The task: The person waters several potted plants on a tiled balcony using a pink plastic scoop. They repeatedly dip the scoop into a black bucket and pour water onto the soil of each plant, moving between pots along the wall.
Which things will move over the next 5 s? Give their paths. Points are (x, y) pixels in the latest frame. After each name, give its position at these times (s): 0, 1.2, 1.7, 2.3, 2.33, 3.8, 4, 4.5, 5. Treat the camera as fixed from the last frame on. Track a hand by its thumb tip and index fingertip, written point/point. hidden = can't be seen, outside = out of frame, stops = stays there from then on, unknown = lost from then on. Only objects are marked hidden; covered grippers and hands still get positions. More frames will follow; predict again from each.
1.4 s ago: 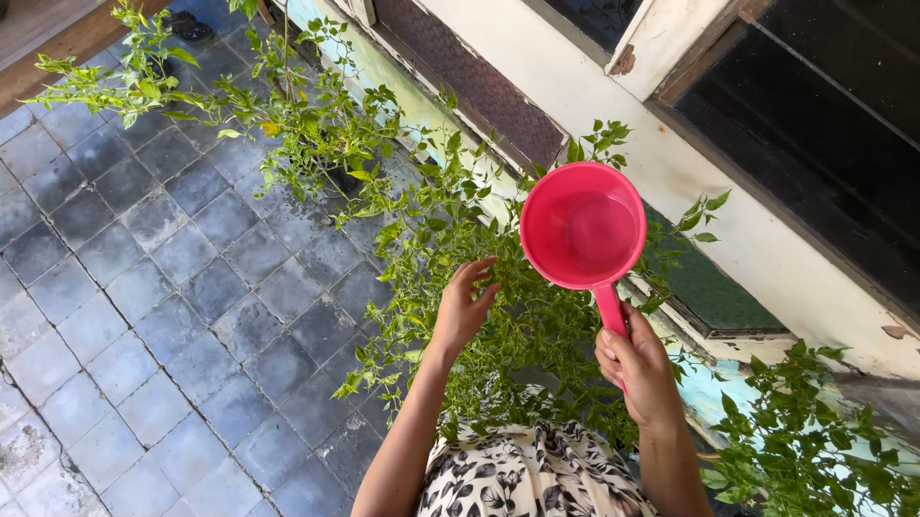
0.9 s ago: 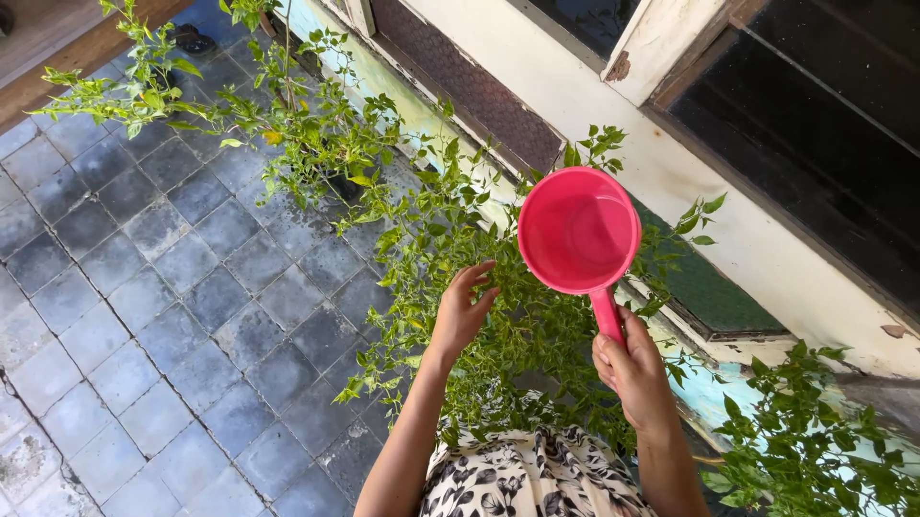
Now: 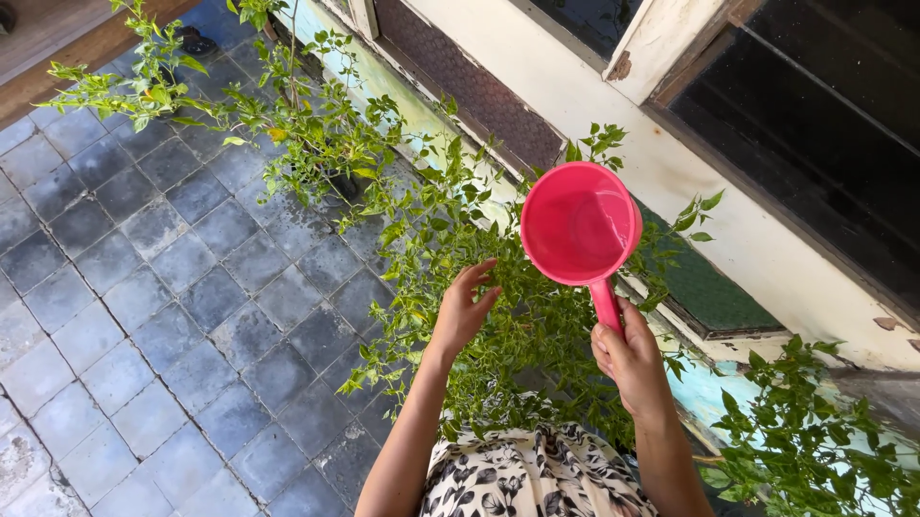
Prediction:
pink plastic scoop: (582, 236) (569, 244) (530, 251) (499, 244) (496, 243) (441, 171) (436, 162) (418, 128) (394, 109)
left hand: (499, 289)/(496, 260) (484, 294)/(484, 269) (432, 293)/(436, 271) (386, 297)/(389, 276) (385, 297)/(388, 277) (319, 223)/(321, 206) (317, 203)/(317, 184) (305, 142)/(307, 127) (320, 145)/(319, 121)
right hand: (598, 326)/(598, 293) (588, 346)/(575, 308) (543, 357)/(534, 323) (513, 345)/(505, 310) (512, 344)/(503, 312) (461, 262)/(453, 232) (451, 250)/(446, 218) (421, 204)/(421, 180) (394, 168)/(400, 155)

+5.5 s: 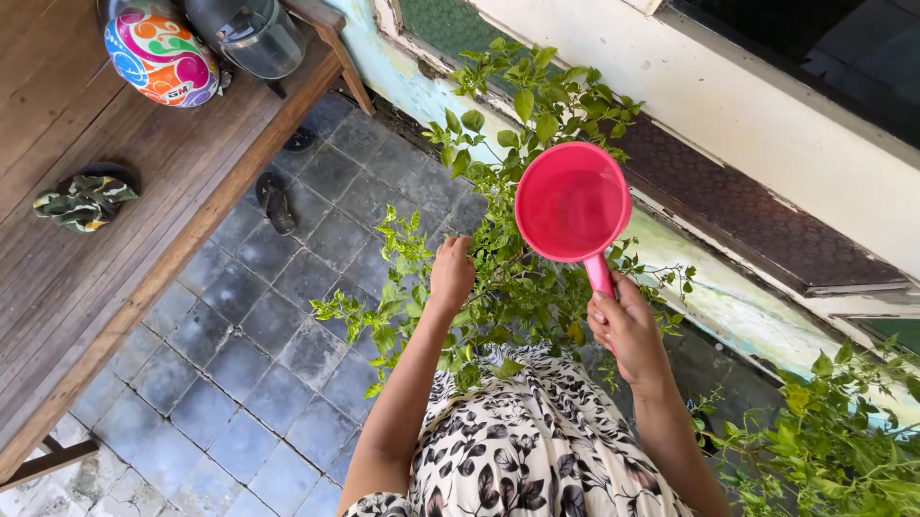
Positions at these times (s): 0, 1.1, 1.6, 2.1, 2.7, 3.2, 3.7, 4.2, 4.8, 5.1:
pink plastic scoop: (575, 214) (555, 205) (553, 206) (559, 207) (551, 210) (558, 212) (550, 212) (549, 212) (546, 217) (543, 217)
right hand: (597, 293)/(590, 267) (577, 280)/(571, 258) (579, 281)/(572, 259) (576, 284)/(572, 261) (578, 284)/(574, 260) (574, 288)/(573, 264) (573, 287)/(571, 262) (572, 286)/(569, 260) (560, 291)/(557, 267) (562, 289)/(561, 264)

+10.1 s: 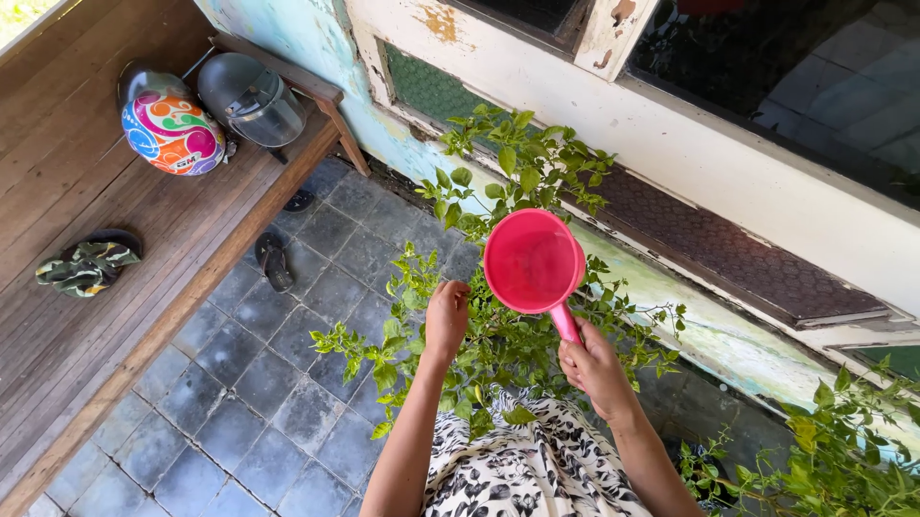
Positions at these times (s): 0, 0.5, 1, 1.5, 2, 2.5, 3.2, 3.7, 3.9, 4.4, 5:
pink plastic scoop: (536, 270) (539, 269) (538, 272) (537, 270) (533, 271) (538, 268) (537, 268) (544, 267) (538, 272) (538, 279) (576, 302)
right hand: (562, 342)/(560, 315) (564, 343)/(562, 316) (562, 343)/(558, 317) (560, 341)/(556, 315) (559, 341)/(556, 316) (560, 342)/(559, 315) (568, 339)/(565, 313) (569, 341)/(567, 314) (568, 343)/(564, 316) (574, 355)/(560, 333) (607, 393)/(592, 366)

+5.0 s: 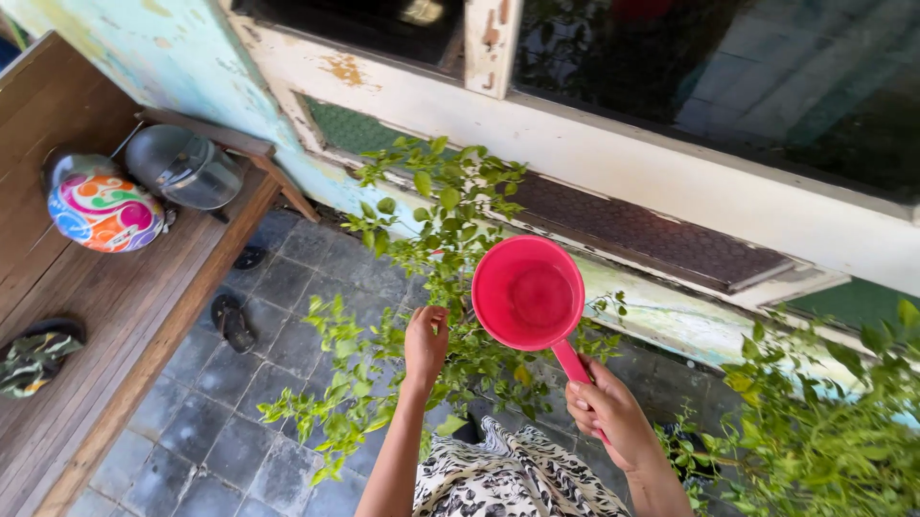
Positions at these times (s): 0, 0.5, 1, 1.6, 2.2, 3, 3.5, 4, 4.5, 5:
pink plastic scoop: (532, 303) (647, 325) (753, 377) (837, 433) (864, 477) (915, 452) (912, 447) (891, 432) (914, 437) (918, 439)
left hand: (444, 322)/(446, 313) (531, 319)/(537, 310) (596, 345)/(601, 339) (617, 381)/(625, 336) (641, 398)/(643, 341) (624, 382)/(636, 351) (637, 371)/(638, 358) (623, 367)/(624, 361) (614, 362)/(616, 361) (616, 362)/(623, 357)
right hand: (573, 385)/(557, 361) (673, 436)/(657, 399) (756, 508)/(744, 456) outside/(781, 509) outside outside outside outside/(871, 513) outside/(883, 515) outside

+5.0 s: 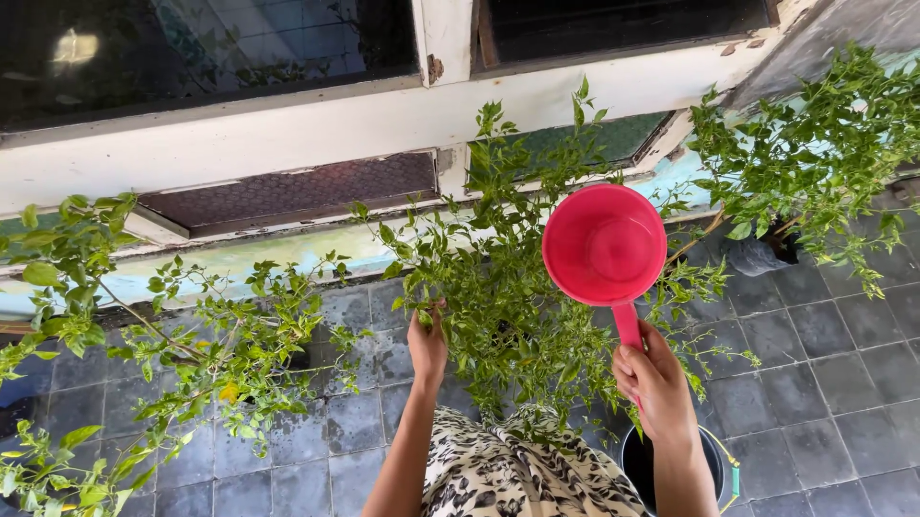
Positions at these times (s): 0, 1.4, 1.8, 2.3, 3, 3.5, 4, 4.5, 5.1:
pink plastic scoop: (605, 257) (598, 258) (601, 256) (591, 262) (587, 263) (587, 261) (583, 261) stops
right hand: (624, 352)/(615, 319) (624, 351)/(612, 315) (616, 350)/(610, 315) (616, 352)/(604, 318) (607, 352)/(600, 323) (608, 350)/(600, 320) (610, 349)/(598, 318) stops

